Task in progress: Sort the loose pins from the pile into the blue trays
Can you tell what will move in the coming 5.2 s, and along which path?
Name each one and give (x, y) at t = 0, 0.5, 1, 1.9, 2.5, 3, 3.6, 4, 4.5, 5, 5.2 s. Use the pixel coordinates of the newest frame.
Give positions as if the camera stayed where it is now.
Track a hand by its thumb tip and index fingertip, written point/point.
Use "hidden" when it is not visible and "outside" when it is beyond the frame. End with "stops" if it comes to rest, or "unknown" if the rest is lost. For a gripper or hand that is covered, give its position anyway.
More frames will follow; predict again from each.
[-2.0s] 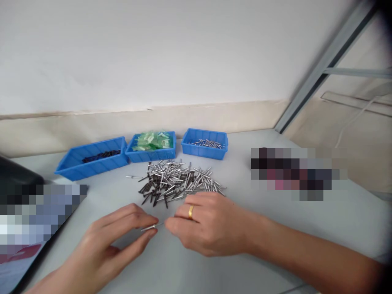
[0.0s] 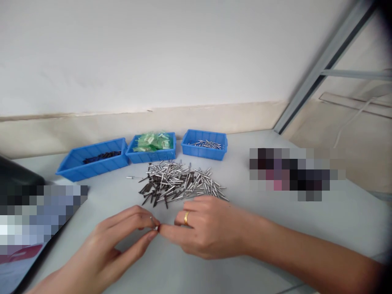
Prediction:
silver metal pin: (156, 228) (154, 226) (157, 226) (164, 218) stops
left hand: (147, 234)/(156, 235) (152, 230)/(156, 232) (152, 230)/(159, 228) (148, 229)/(154, 231) (148, 230)/(156, 229) (146, 229)/(152, 230) (147, 229)/(155, 228) stops
right hand: (182, 233)/(171, 232) (183, 232)/(166, 229) (187, 221)/(188, 229) (184, 217)/(192, 221) (187, 217)/(193, 224) (187, 220)/(193, 226) (188, 220)/(193, 227) stops

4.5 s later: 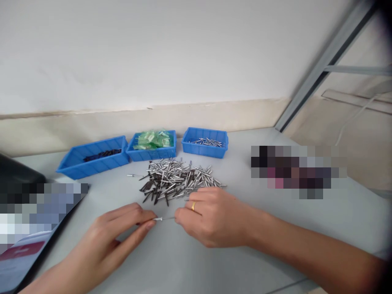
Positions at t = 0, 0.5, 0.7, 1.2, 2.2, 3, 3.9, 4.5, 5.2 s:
left hand: (148, 226)/(157, 223) (148, 226)/(156, 224) (147, 225)/(157, 224) (148, 227)/(155, 224) (146, 233)/(154, 231) (155, 226)/(161, 226) (156, 227)/(161, 226) stops
right hand: (189, 215)/(194, 223) (189, 216)/(194, 224) (190, 214)/(196, 223) (190, 213)/(195, 222) (188, 215)/(187, 220) (210, 150)/(210, 145) (192, 191)/(196, 192) (193, 191)/(196, 193) (194, 194)/(197, 196)

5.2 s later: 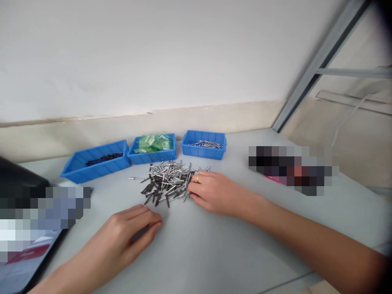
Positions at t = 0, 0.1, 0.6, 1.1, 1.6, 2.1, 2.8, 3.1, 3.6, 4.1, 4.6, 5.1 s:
silver metal pin: hidden hidden hidden (167, 238) (169, 236) (169, 218) (170, 219) (169, 218) (168, 215) (169, 215) (167, 220) (169, 226)
left hand: (158, 229)/(162, 230) (158, 228)/(162, 229) (157, 226)/(163, 222) (162, 233)/(169, 237) (162, 243)/(165, 252) (156, 230)/(163, 229) (157, 228)/(163, 229) (157, 227)/(163, 225) (155, 226)/(162, 224) (154, 225)/(162, 225) (155, 225)/(161, 224) (161, 234)/(165, 241)
right hand: (194, 195)/(197, 197) (194, 194)/(197, 197) (192, 196)/(195, 200) (183, 226)/(182, 235) (180, 229)/(183, 233) (185, 216)/(193, 219) (184, 217)/(194, 221) (185, 217)/(192, 220) (186, 215)/(192, 218) (186, 214)/(192, 218) (185, 220)/(191, 223) (183, 224)/(187, 227)

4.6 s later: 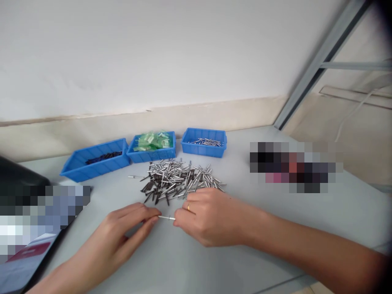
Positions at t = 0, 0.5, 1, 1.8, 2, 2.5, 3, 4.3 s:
silver metal pin: (167, 218) (168, 224) (168, 216) (168, 218) (168, 217) (168, 217) (168, 214) (153, 230)
left hand: (154, 224)/(161, 223) (160, 233)/(164, 239) (154, 224)/(160, 225) (153, 228)/(160, 227) (154, 227)/(162, 224) (153, 226)/(161, 225) (154, 226)/(161, 225) (156, 233)/(159, 237)
right hand: (184, 219)/(190, 222) (183, 222)/(187, 226) (188, 214)/(192, 220) (189, 213)/(193, 220) (190, 214)/(193, 221) (191, 212)/(194, 221) (188, 211)/(193, 217) (176, 231)/(185, 227)

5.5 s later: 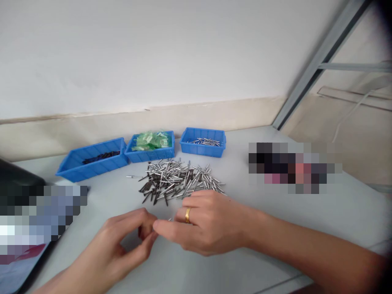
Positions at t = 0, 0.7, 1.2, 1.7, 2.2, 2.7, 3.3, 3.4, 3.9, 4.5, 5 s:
silver metal pin: hidden (159, 231) (157, 229) (157, 229) (157, 229) (158, 229) (153, 233) (145, 232) (151, 228) (166, 212) (161, 212)
left hand: (153, 231)/(151, 240) (154, 235)/(155, 244) (156, 231)/(155, 237) (153, 232)/(157, 234) (152, 233)/(157, 235) (153, 233)/(156, 237) (149, 235)/(152, 236) (142, 229)/(146, 232) (152, 229)/(150, 238) (154, 223)/(156, 225) (149, 222)/(149, 228)
right hand: (181, 229)/(159, 227) (181, 225)/(180, 228) (187, 220)/(189, 226) (186, 223)/(191, 231) (186, 223)/(192, 231) (187, 222)/(193, 231) (187, 225)/(192, 235) (187, 227)/(189, 233) (181, 233)/(161, 228) (183, 210)/(189, 213) (181, 213)/(179, 210)

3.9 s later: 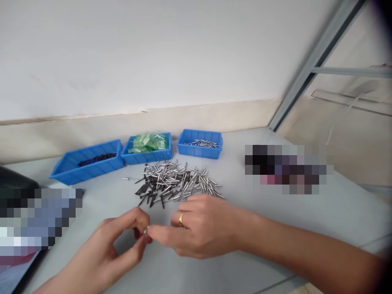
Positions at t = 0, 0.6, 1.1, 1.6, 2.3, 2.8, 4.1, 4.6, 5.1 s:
silver metal pin: (146, 232) (162, 215) (157, 216) hidden hidden hidden hidden hidden hidden
blue tray with black pins: (88, 163) (88, 163) (88, 163) (88, 163) (88, 163) (91, 165) (88, 182) (88, 182) (89, 192)
blue tray with silver pins: (200, 144) (200, 144) (200, 144) (200, 144) (200, 144) (198, 149) (204, 154) (203, 155) (204, 158)
smartphone with pale timer screen: (28, 243) (28, 243) (28, 243) (28, 243) (28, 243) (28, 243) hidden hidden outside
left hand: (148, 233)/(145, 242) (150, 227)/(152, 229) (145, 226)/(144, 232) (150, 222)/(154, 214) (135, 214)/(140, 201) (92, 173)/(94, 169) unknown
right hand: (176, 237)/(157, 233) (179, 213)/(186, 217) (176, 216)/(175, 214) (189, 186)/(191, 186) (195, 172)/(192, 166) (215, 161)/(204, 158) (215, 170)/(207, 167) (219, 172)/(209, 169) (220, 177)/(209, 172)

